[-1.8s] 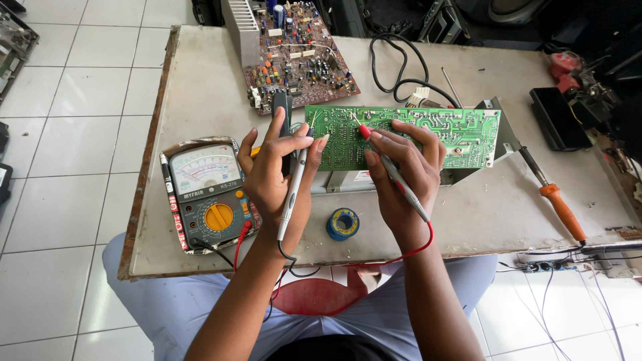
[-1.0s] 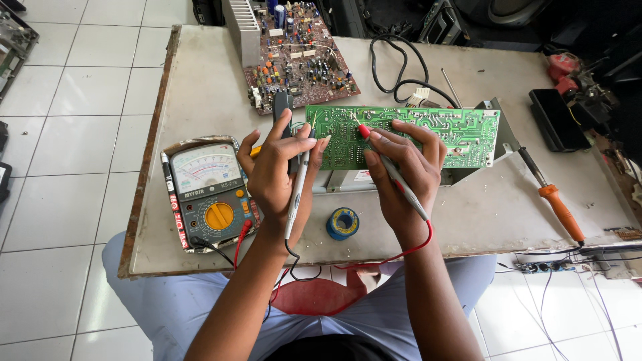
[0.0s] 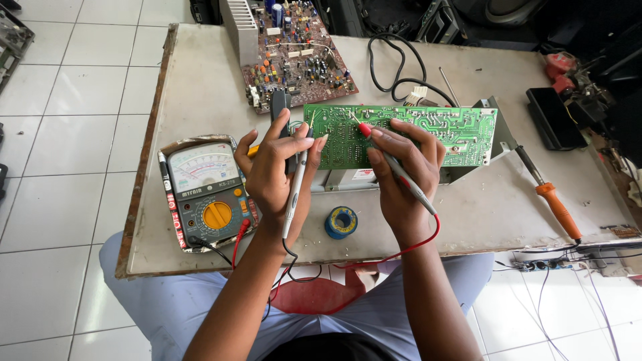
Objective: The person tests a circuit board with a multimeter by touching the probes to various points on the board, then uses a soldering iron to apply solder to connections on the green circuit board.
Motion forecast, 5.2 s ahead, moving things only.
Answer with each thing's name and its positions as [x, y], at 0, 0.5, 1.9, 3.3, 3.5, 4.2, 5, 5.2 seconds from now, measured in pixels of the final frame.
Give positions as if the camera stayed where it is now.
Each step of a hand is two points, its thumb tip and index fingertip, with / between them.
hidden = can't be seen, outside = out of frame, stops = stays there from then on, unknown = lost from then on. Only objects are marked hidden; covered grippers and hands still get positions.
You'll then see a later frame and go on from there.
red-tipped multimeter probe: [399, 171] [398, 171] [402, 174] [386, 174] [384, 171] [381, 171] [371, 175] [372, 176]
green circuit board: [400, 136] [400, 136] [399, 137] [394, 127] stops
left hand: [322, 140]/[310, 145] [322, 139]/[310, 144] [321, 139]/[311, 144] [325, 140]/[313, 141] [324, 142]/[311, 143] [326, 148]/[313, 148] [329, 151]/[315, 150] [330, 151]/[316, 150]
right hand: [370, 148]/[373, 134] [372, 149]/[375, 134] [376, 149]/[377, 139] [371, 135]/[373, 142] [375, 136]/[373, 141] [376, 144]/[373, 144] stops

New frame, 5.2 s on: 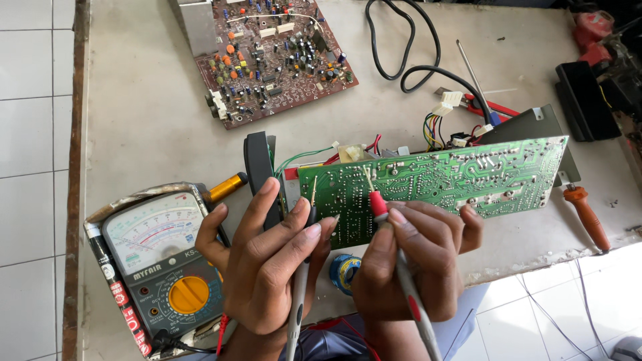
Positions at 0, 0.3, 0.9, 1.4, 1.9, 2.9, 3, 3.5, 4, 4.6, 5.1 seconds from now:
red-tipped multimeter probe: [404, 279] [403, 278] [398, 278] [397, 280] [399, 278] [399, 278] [397, 278] [397, 276] [399, 278] [396, 277] [426, 293]
right hand: [406, 215]/[395, 226] [401, 218]/[393, 227] [396, 220]/[389, 225] [395, 222]/[387, 228] [394, 220]/[387, 226] [394, 223]/[386, 226] [393, 222]/[386, 226] [392, 222]/[385, 226] [393, 222]/[388, 227] [394, 221]/[387, 227] [414, 230]/[415, 236]

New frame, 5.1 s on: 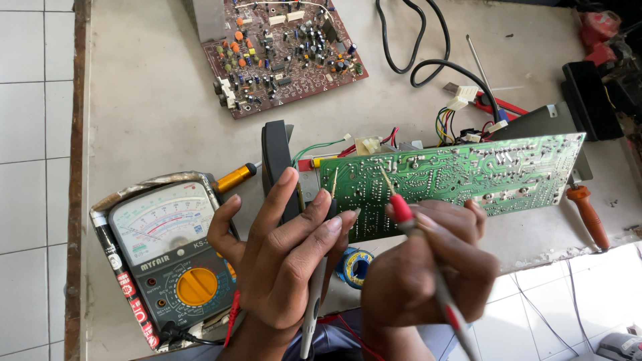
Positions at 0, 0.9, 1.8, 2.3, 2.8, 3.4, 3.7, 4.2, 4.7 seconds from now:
red-tipped multimeter probe: [441, 291] [502, 77] [486, 88] [493, 86] [496, 93] stops
right hand: [430, 227]/[432, 233] [430, 110]/[416, 90] [399, 124]/[398, 136] [412, 116]/[413, 133] [412, 119]/[413, 131] [408, 123]/[409, 134] [406, 122]/[409, 137] stops

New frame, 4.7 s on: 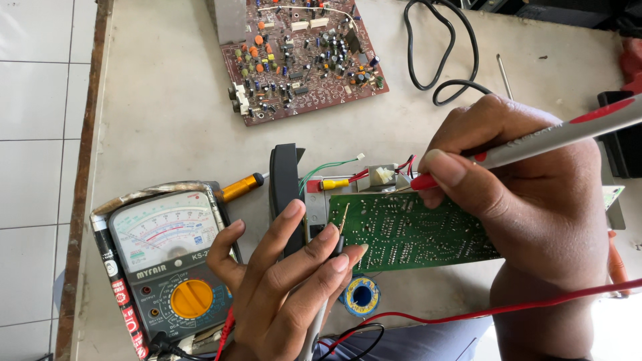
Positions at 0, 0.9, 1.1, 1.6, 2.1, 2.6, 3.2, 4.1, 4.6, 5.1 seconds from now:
red-tipped multimeter probe: [534, 142] [531, 148] [535, 146] [533, 150] [532, 150] [532, 151] [536, 151] [528, 159] stops
right hand: [432, 156]/[436, 175] [429, 158]/[437, 177] [429, 158]/[438, 175] [430, 164]/[436, 177] [431, 162]/[436, 179] [432, 164]/[434, 178] [438, 164]/[436, 178] [429, 171]/[433, 182] stops

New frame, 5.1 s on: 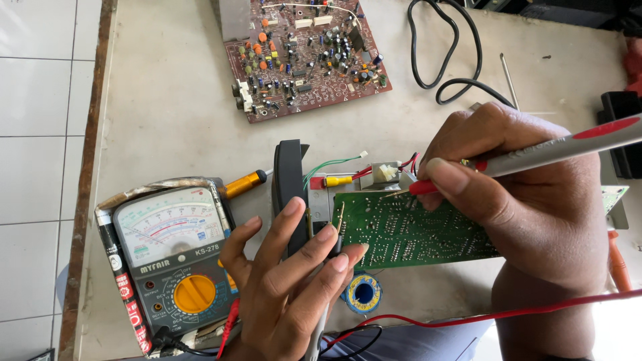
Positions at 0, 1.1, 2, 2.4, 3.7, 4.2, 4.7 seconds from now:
red-tipped multimeter probe: [535, 154] [538, 151] [634, 217] [511, 280] [528, 305] [451, 200] [473, 213]
black-tipped multimeter probe: [322, 309] [316, 323] [321, 313] [326, 312] [325, 308] [317, 317] [314, 320]
left hand: [359, 247]/[340, 265] [350, 249]/[332, 276] [350, 245]/[336, 271] [345, 245]/[335, 267] [347, 242]/[336, 266] stops
right hand: [434, 168]/[436, 178] [442, 163]/[442, 172] [578, 214]/[556, 185] [479, 262]/[471, 242] [488, 277]/[471, 245] [367, 183]/[392, 160] [421, 183]/[440, 181]

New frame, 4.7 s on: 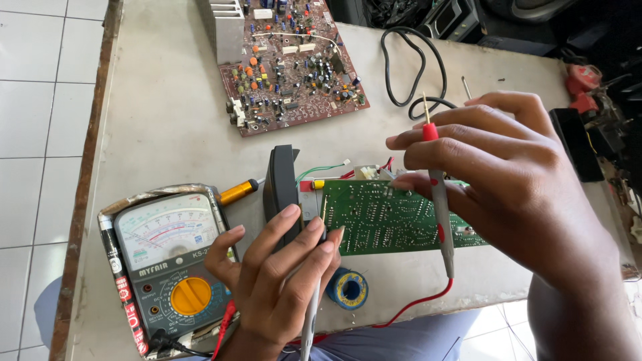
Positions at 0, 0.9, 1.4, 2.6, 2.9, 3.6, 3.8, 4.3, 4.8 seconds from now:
red-tipped multimeter probe: [439, 196] outside outside [337, 351] stops
black-tipped multimeter probe: [312, 301] outside outside [298, 334] stops
green circuit board: [441, 216] [463, 230] stops
left hand: [337, 230]/[328, 251] outside [332, 345]/[329, 345] [311, 331]/[309, 318] stops
right hand: [398, 175]/[413, 172] outside [371, 348]/[360, 343] [329, 340]/[328, 334] [328, 341]/[328, 335] [327, 341]/[327, 334] [326, 341]/[327, 335] [323, 340]/[323, 333] [321, 338]/[323, 334]

